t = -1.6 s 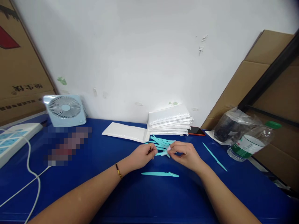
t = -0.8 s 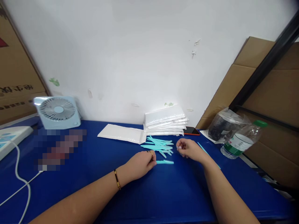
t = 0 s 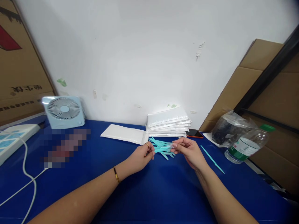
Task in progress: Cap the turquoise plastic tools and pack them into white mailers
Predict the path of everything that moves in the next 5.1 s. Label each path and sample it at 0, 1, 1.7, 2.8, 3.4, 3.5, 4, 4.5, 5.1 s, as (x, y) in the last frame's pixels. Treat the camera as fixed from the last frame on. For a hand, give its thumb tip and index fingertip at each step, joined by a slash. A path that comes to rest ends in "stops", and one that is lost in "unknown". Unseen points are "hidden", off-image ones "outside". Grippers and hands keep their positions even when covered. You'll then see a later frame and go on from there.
white bubble mailer: (125, 134) (125, 134) (125, 134) (125, 134) (138, 145) (142, 147) (147, 158) (152, 152) (144, 163)
bunch of turquoise plastic tools: (162, 147) (171, 159) (173, 167) (163, 164) (178, 157) (177, 157) (174, 165) (177, 150) hidden
left hand: (155, 152)/(154, 154) (166, 164)/(166, 156) (175, 165)/(172, 161) (149, 164)/(155, 141) (136, 154)/(142, 141) (140, 156)/(145, 144) (153, 171)/(158, 153) (155, 157)/(160, 152) (139, 164)/(159, 162)
right hand: (174, 145)/(173, 144) (173, 165)/(168, 156) (167, 154)/(170, 157) (170, 175)/(173, 172) (185, 163)/(186, 162) (186, 162)/(186, 160) (178, 162)/(169, 149) (178, 140)/(170, 130) (182, 175)/(168, 168)

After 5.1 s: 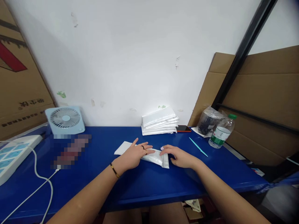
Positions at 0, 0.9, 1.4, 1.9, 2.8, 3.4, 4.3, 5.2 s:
white bubble mailer: (143, 154) (144, 159) (121, 125) (120, 129) stops
white bubble mailer: (158, 115) (158, 115) (158, 115) (151, 125) (129, 155) (144, 130) (134, 123) (155, 119)
bunch of turquoise plastic tools: hidden hidden hidden hidden hidden hidden (164, 144) (160, 151)
left hand: (139, 156)/(155, 153) (146, 171)/(143, 179) (117, 165)/(115, 156) (120, 167)/(119, 159) (118, 143)/(132, 137) (158, 129)/(152, 123) (145, 123)/(138, 115) (161, 122)/(157, 115)
right hand: (173, 160)/(162, 156) (158, 178)/(152, 171) (136, 123)/(138, 126) unknown

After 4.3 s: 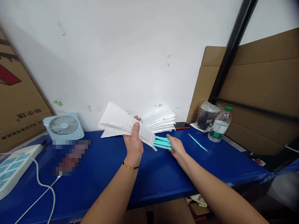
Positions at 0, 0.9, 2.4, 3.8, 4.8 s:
white bubble mailer: (127, 125) (149, 119) (117, 147) (116, 144) (116, 144)
bunch of turquoise plastic tools: (162, 142) (159, 150) (160, 150) (158, 154) (158, 154)
turquoise plastic tool: hidden hidden hidden (157, 144) (156, 138)
left hand: (137, 124)/(131, 117) (155, 122)/(150, 115) (130, 150)/(128, 137) (149, 147)/(148, 145) (151, 148)/(149, 148)
right hand: (166, 135)/(169, 141) (165, 138)/(166, 142) (168, 152)/(163, 138) (164, 147)/(164, 146) (164, 145)/(165, 144)

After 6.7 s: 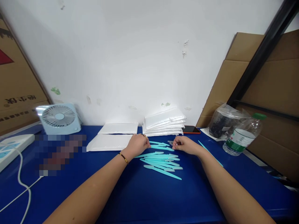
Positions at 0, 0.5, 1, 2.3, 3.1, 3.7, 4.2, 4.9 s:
turquoise plastic tool: hidden hidden hidden (161, 157) (161, 150) hidden hidden hidden
turquoise plastic tool: hidden hidden hidden hidden (156, 156) (160, 151) (155, 147) hidden
left hand: (150, 145)/(147, 147) (150, 144)/(147, 147) (139, 135)/(136, 139) (156, 156)/(153, 156) (152, 149)/(152, 151) (156, 153)/(154, 155) (154, 149)/(151, 148) (158, 156)/(154, 153)
right hand: (174, 147)/(175, 148) (173, 147)/(174, 148) (174, 142)/(173, 143) (172, 159)/(171, 155) (171, 151)/(173, 150) (170, 151)/(170, 148) (175, 149)/(176, 147) (173, 151)/(174, 150)

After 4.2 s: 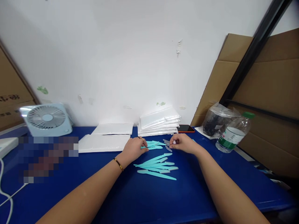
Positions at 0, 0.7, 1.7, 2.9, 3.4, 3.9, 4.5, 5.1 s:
bunch of turquoise plastic tools: (156, 165) (156, 165) (156, 165) (156, 165) (156, 165) (156, 165) (153, 149) (158, 164)
turquoise plastic tool: (157, 175) (157, 175) (157, 175) (157, 175) (159, 175) (150, 140) hidden hidden
turquoise plastic tool: hidden (152, 160) (157, 154) hidden hidden hidden hidden hidden
turquoise plastic tool: hidden hidden (158, 167) (157, 158) (156, 159) (156, 159) (156, 159) hidden
pile of clear plastic caps: (168, 146) (168, 146) (168, 146) (168, 146) (168, 146) (170, 148) (171, 150) (175, 161)
left hand: (149, 149)/(146, 148) (152, 157)/(149, 154) (151, 155)/(149, 156) (153, 158)/(151, 158) (159, 181)/(158, 171) (155, 139)/(151, 140) (142, 148)/(149, 148) (158, 157)/(159, 153)
right hand: (170, 148)/(171, 147) (168, 151)/(169, 149) (170, 158)/(172, 155) (165, 161)/(167, 159) (168, 147)/(169, 148) (161, 147)/(161, 151) (171, 142)/(171, 143) (169, 139)/(167, 139)

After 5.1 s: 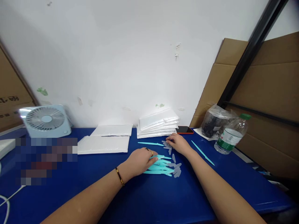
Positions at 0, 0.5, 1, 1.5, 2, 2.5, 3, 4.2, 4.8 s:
turquoise plastic tool: hidden hidden hidden hidden (150, 154) (152, 154) (153, 143) (153, 146) (153, 146)
turquoise plastic tool: hidden hidden hidden hidden hidden hidden hidden (154, 152) (151, 142)
clear plastic cap: hidden hidden hidden hidden hidden (166, 147) (163, 142) hidden hidden
left hand: (156, 159)/(158, 155) (146, 148)/(146, 148) (144, 146)/(143, 148) (144, 145)/(143, 147) (145, 144)/(145, 145) (146, 152)/(145, 154) (145, 144)/(145, 145) (151, 152)/(149, 154) (148, 143)/(147, 145)
right hand: (168, 141)/(166, 141) (167, 142)/(168, 142) (167, 146)/(167, 146) (166, 146)/(166, 146) (162, 143)/(162, 143) (167, 147)/(168, 147) (165, 142)/(165, 143) (167, 143)/(166, 142) (166, 134)/(167, 137)

